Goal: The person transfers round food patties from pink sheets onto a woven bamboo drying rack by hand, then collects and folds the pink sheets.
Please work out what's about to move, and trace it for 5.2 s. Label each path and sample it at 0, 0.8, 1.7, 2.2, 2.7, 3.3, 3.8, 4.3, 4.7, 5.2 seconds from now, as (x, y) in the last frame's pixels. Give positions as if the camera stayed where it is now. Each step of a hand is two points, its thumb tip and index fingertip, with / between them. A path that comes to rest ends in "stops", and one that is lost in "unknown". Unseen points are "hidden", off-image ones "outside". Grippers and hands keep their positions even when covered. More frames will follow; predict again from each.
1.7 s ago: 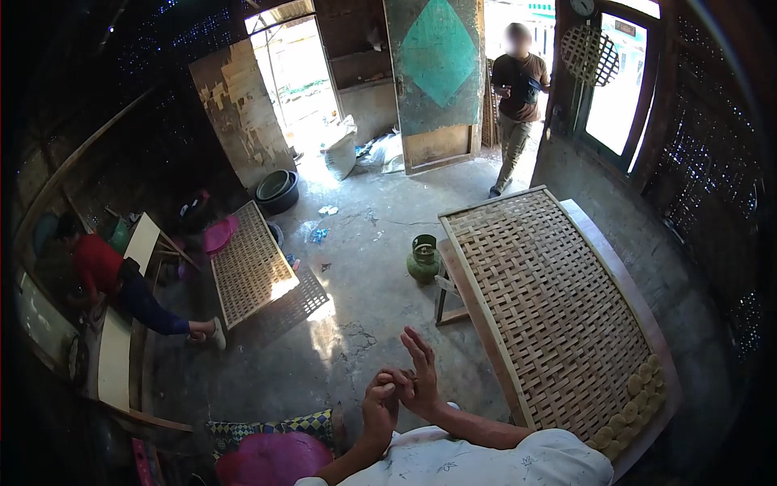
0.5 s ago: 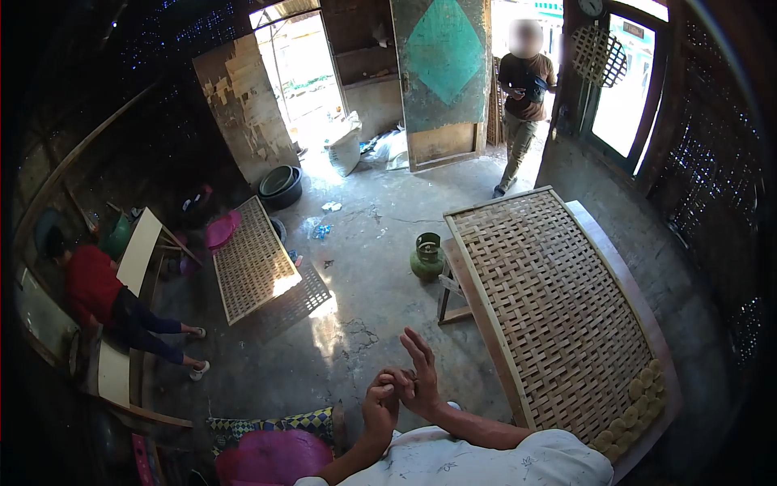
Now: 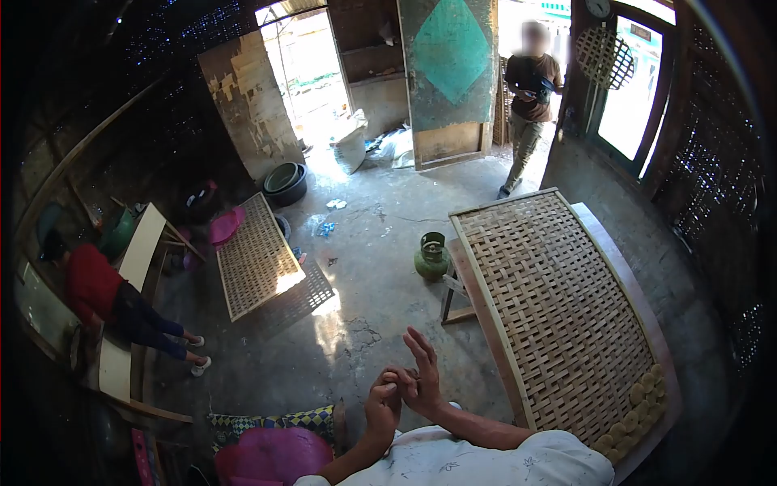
left hand: (391, 388)/(406, 380) (400, 384)/(414, 378) (400, 383)/(415, 375) (394, 387)/(410, 378) (400, 387)/(418, 378) (421, 381)/(438, 372) (410, 378)/(424, 371) (369, 389)/(384, 385) (354, 414)/(368, 404) (360, 426)/(368, 413)
right hand: (402, 370)/(409, 336) (410, 369)/(419, 334) (407, 366)/(419, 333) (401, 370)/(413, 336) (404, 372)/(421, 337) (424, 365)/(443, 330) (411, 364)/(423, 330) (369, 380)/(376, 348) (357, 410)/(354, 378) (360, 423)/(352, 391)

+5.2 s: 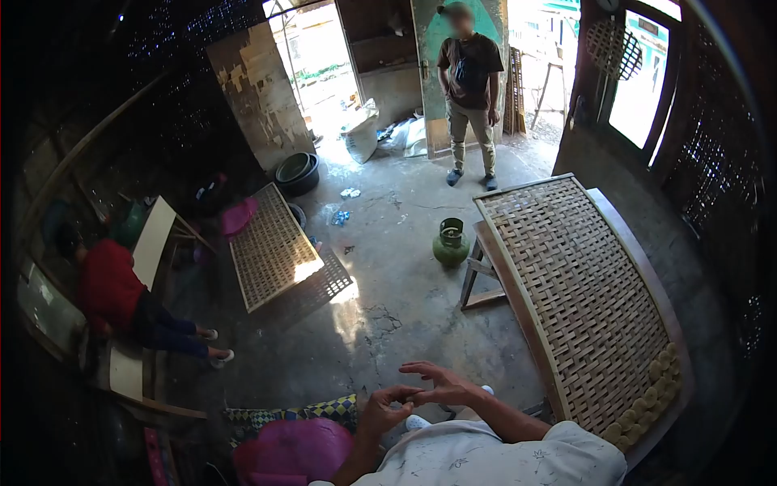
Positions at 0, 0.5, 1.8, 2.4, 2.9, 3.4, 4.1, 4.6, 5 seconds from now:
left hand: (411, 406)/(419, 392) (479, 376)/(489, 362) (569, 297)/(569, 299) (559, 292)/(553, 293) stops
right hand: (414, 402)/(402, 370) (486, 371)/(479, 339) (598, 313)/(598, 309) (605, 346)/(609, 355) (601, 344)/(610, 351) (601, 344)/(611, 349) (600, 349)/(610, 353) stops

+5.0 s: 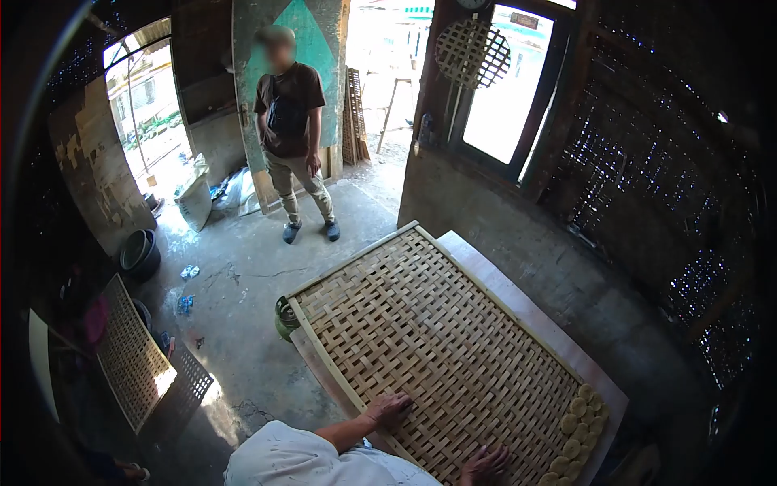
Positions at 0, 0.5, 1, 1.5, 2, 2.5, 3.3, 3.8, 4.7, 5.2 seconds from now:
left hand: (411, 408)/(408, 404) (416, 399)/(415, 403) (443, 386)/(459, 378) (516, 452)/(522, 433) (521, 433)/(527, 411) (521, 433)/(527, 412) (527, 433)/(532, 411) (520, 431)/(528, 410) (364, 475)/(366, 454) outside
right hand: (488, 448)/(503, 447) (490, 445)/(503, 445) (445, 393)/(451, 374) (509, 431)/(517, 430) (572, 434)/(581, 429) (570, 424)/(575, 421) (578, 424)/(586, 418) (521, 451)/(534, 440) (371, 485)/(370, 459) outside/(203, 485)

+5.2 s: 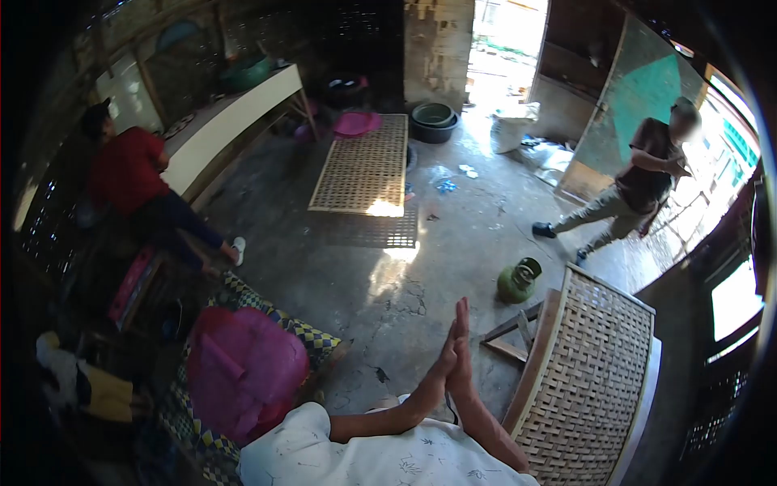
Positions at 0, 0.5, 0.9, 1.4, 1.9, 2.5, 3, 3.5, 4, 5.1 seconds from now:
left hand: (451, 350)/(454, 325) (460, 350)/(446, 314) (398, 364)/(402, 340) (402, 341)/(406, 318) (413, 343)/(418, 335) (477, 346)/(480, 345) (497, 358)/(509, 352) (480, 358)/(482, 355) (469, 348)/(477, 341) (481, 360)/(486, 356)
right hand: (462, 340)/(463, 304) (463, 347)/(437, 336) (419, 395)/(396, 358) (414, 323)/(406, 306) (407, 339)/(416, 302) (473, 351)/(494, 309) (500, 358)/(528, 321) (480, 361)/(506, 322) (468, 347)/(491, 310) (472, 357)/(481, 325)

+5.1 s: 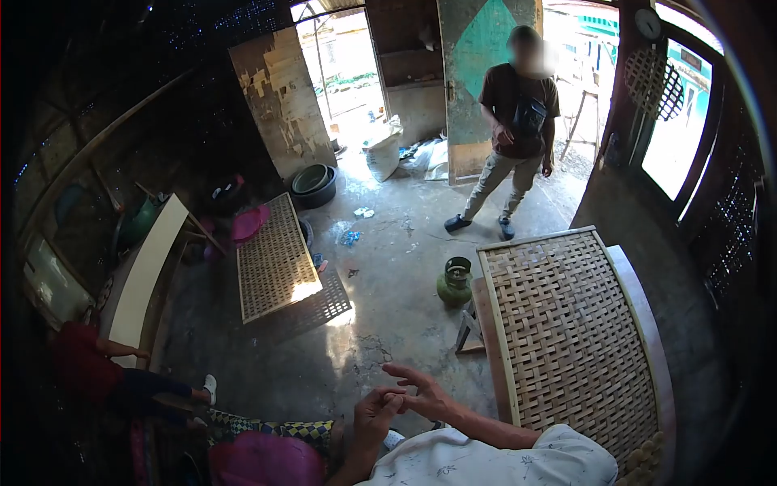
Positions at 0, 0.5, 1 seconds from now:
left hand: (398, 399)/(402, 392) (420, 401)/(425, 389) (416, 412)/(421, 401)
right hand: (392, 398)/(388, 367) (418, 397)/(409, 367) (412, 409)/(395, 386)

